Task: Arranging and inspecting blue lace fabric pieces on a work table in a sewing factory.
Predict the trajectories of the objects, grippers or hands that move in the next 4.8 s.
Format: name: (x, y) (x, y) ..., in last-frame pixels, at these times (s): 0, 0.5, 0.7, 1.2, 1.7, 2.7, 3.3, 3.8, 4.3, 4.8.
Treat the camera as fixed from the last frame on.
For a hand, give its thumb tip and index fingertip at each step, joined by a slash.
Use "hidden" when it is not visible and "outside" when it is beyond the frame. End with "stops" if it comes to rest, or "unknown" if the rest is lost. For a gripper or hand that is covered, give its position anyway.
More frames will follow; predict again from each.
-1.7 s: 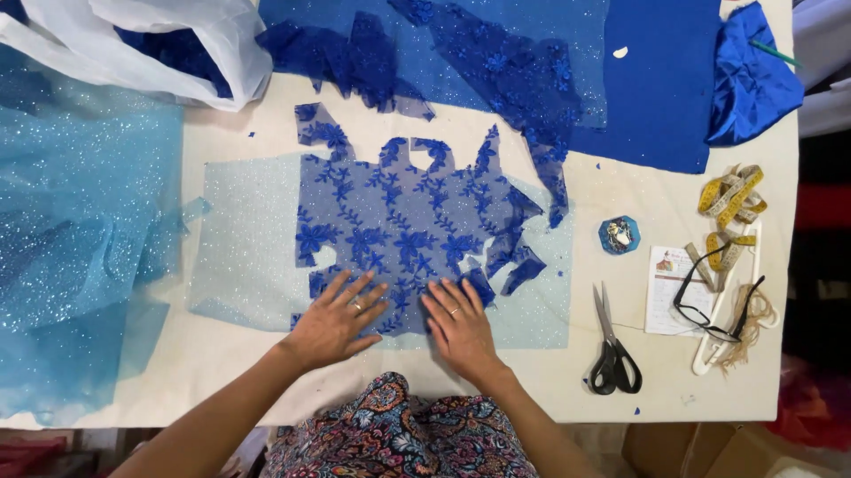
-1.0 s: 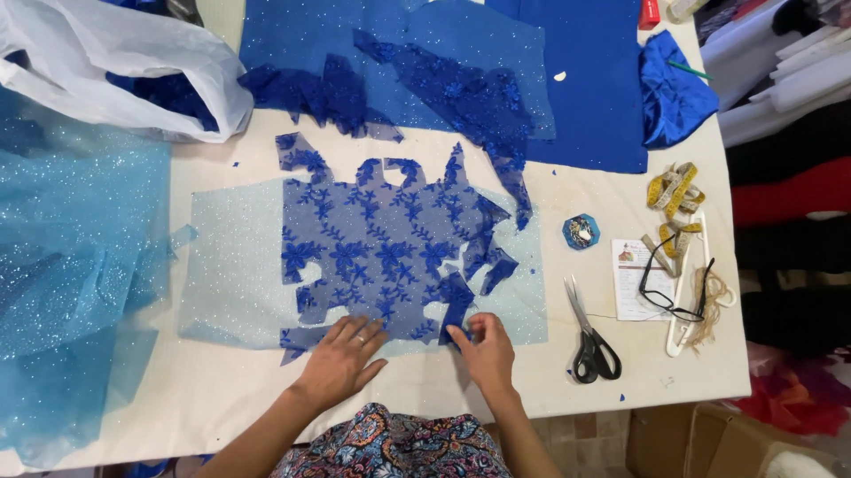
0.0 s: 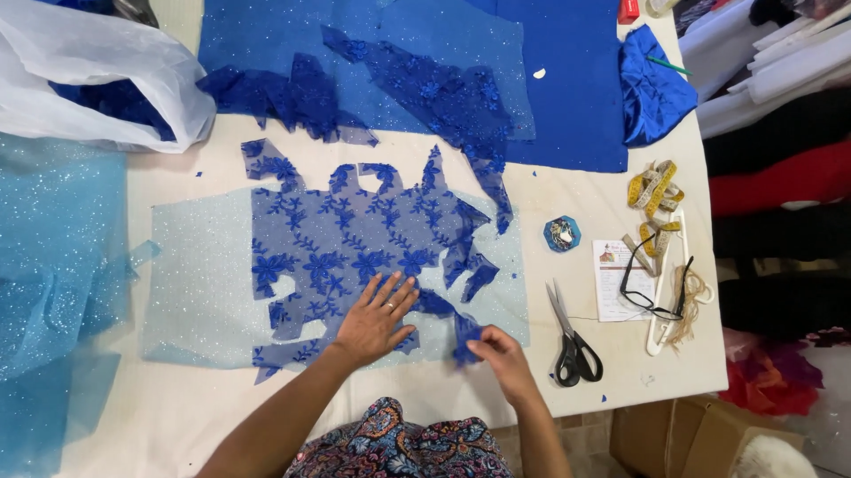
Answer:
smaller blue embroidered lace scrap: (448, 97) (448, 97) (448, 97) (448, 97) (448, 97) (448, 97) (448, 97) (446, 98) (450, 103) (507, 49)
left hand: (415, 329)/(416, 294) (415, 327)/(416, 293) (415, 326)/(416, 291) (415, 326)/(417, 292) (415, 327)/(421, 296) (417, 330)/(425, 296) (418, 330)/(425, 295) (424, 348)/(433, 313) (380, 345)/(381, 311) (361, 349)/(357, 324)
right hand: (464, 344)/(471, 347) (521, 294)/(523, 289) (471, 314)/(478, 306) (454, 331)/(458, 334) (464, 324)/(467, 325) (448, 324)/(451, 321) (455, 338)/(458, 338) (486, 227)/(491, 221) (508, 151)/(507, 152) outside

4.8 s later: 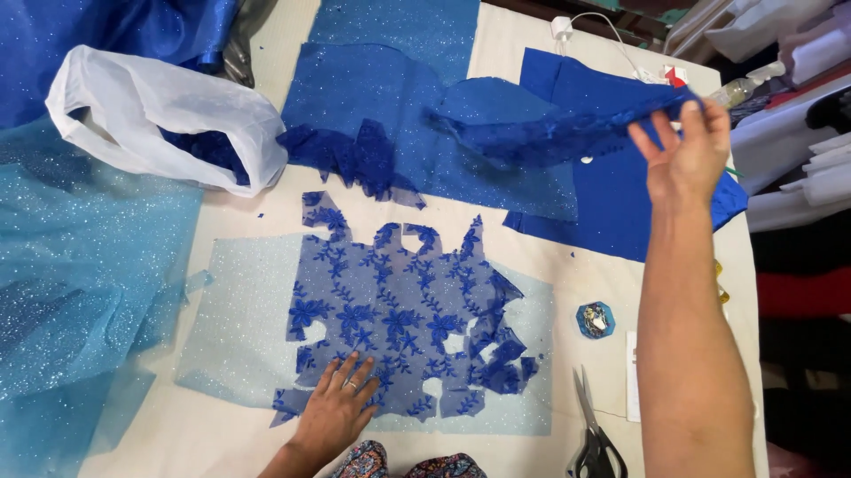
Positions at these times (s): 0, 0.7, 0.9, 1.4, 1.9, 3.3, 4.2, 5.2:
smaller blue embroidered lace scrap: (558, 135) (847, 255) (823, 399) outside outside outside outside outside
left hand: (378, 409)/(378, 381) (402, 404)/(403, 364) (457, 403)/(453, 348) outside (420, 474)/(423, 473) outside outside (542, 472)/(545, 471)
right hand: (689, 105)/(698, 102) outside outside outside outside outside outside outside

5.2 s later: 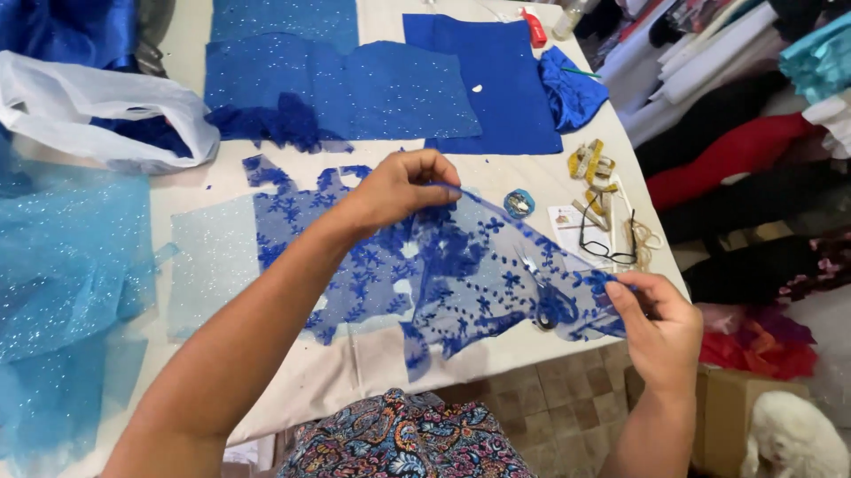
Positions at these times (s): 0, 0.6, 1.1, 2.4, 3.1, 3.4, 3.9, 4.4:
smaller blue embroidered lace scrap: (492, 276) (540, 246) (568, 294) (505, 290) (516, 284) (515, 277) (578, 276) (568, 290)
left hand: (456, 194)/(455, 188) (551, 158)/(546, 170) (592, 194)/(589, 201) (439, 310)/(440, 313) (447, 355)/(439, 352) (463, 318)/(460, 313) (503, 296)/(516, 306) (491, 324)/(498, 320)
right hand: (613, 286)/(617, 280) (666, 276)/(666, 268) (684, 293)/(682, 285) (548, 347)/(557, 349) (548, 321)/(554, 323) (566, 329)/(563, 322) (679, 300)/(669, 290) (665, 283)/(663, 263)

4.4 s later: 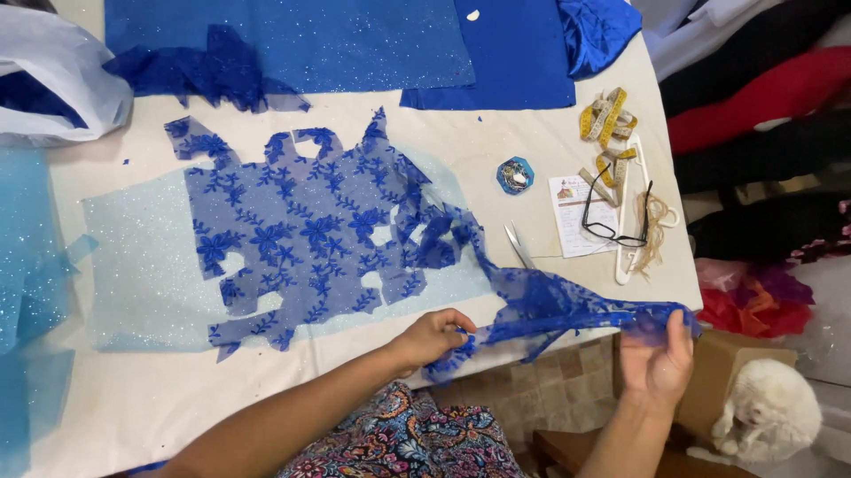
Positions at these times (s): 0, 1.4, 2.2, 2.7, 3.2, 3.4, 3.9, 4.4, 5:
smaller blue embroidered lace scrap: (558, 305) (650, 350) (577, 368) (486, 319) (489, 306) (490, 305) (481, 307) stops
black-handled scissors: (533, 272) (533, 272) (533, 272) (533, 272) (533, 272) (533, 272) (533, 272) (558, 271) (573, 278)
left hand: (465, 338)/(474, 332) (490, 276)/(490, 246) (495, 377)/(503, 380) (420, 329)/(422, 326) (450, 336)/(444, 323) (449, 325)/(441, 322) (416, 291)/(416, 288) (419, 291)/(418, 283) (432, 279)/(439, 243)
right hand: (676, 311)/(678, 281) (773, 339)/(782, 335) (700, 337)/(697, 344) (520, 241)/(514, 241) (480, 327)/(485, 322) (479, 343)/(485, 333) (560, 306)/(560, 304) (570, 298)/(579, 294) (592, 313)/(600, 319)

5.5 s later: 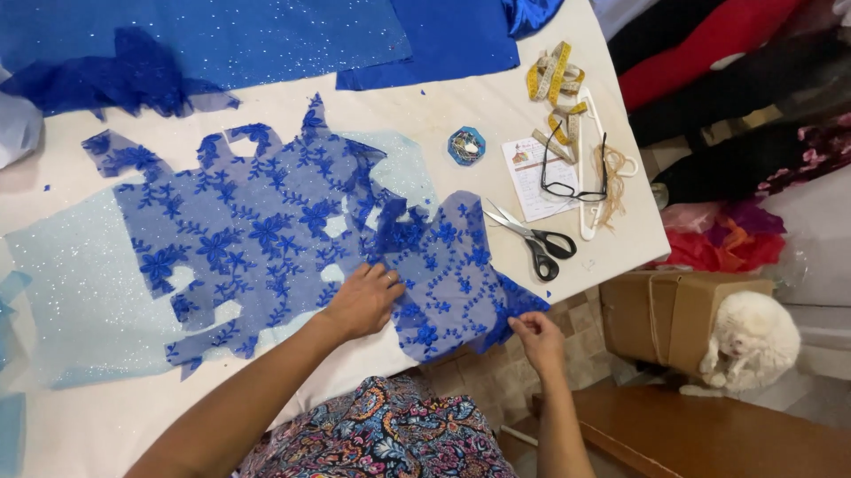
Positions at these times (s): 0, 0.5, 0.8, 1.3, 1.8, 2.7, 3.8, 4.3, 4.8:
left hand: (387, 307)/(400, 292) (380, 305)/(388, 301) (375, 314)/(378, 314) (398, 355)/(412, 342) (403, 352)/(405, 346) (401, 354)/(403, 344) (367, 308)/(353, 303) (380, 279)/(366, 280) (373, 275)/(366, 282)
right hand: (509, 322)/(518, 321) (575, 268)/(587, 265) (570, 303)/(579, 312) (531, 339)/(518, 333) (562, 347)/(554, 350) (512, 385)/(513, 390) (568, 267)/(580, 267) (414, 254)/(426, 239) (423, 240)/(424, 233)

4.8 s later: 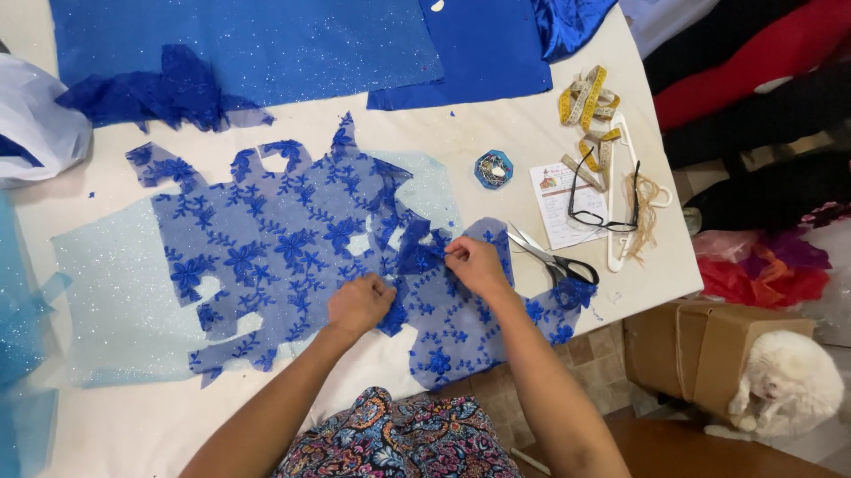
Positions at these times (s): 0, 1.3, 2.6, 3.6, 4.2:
smaller blue embroidered lace scrap: (468, 312) (489, 330) (492, 346) (319, 426) (263, 391)
left hand: (393, 295)/(385, 301) (435, 348)/(445, 337) (468, 340)/(479, 347) (237, 424)/(273, 394) (147, 415)/(168, 385)
right hand: (445, 262)/(446, 254) (537, 309)/(540, 306) (546, 282)/(545, 275) (419, 430)/(424, 427) (353, 322)/(353, 316)

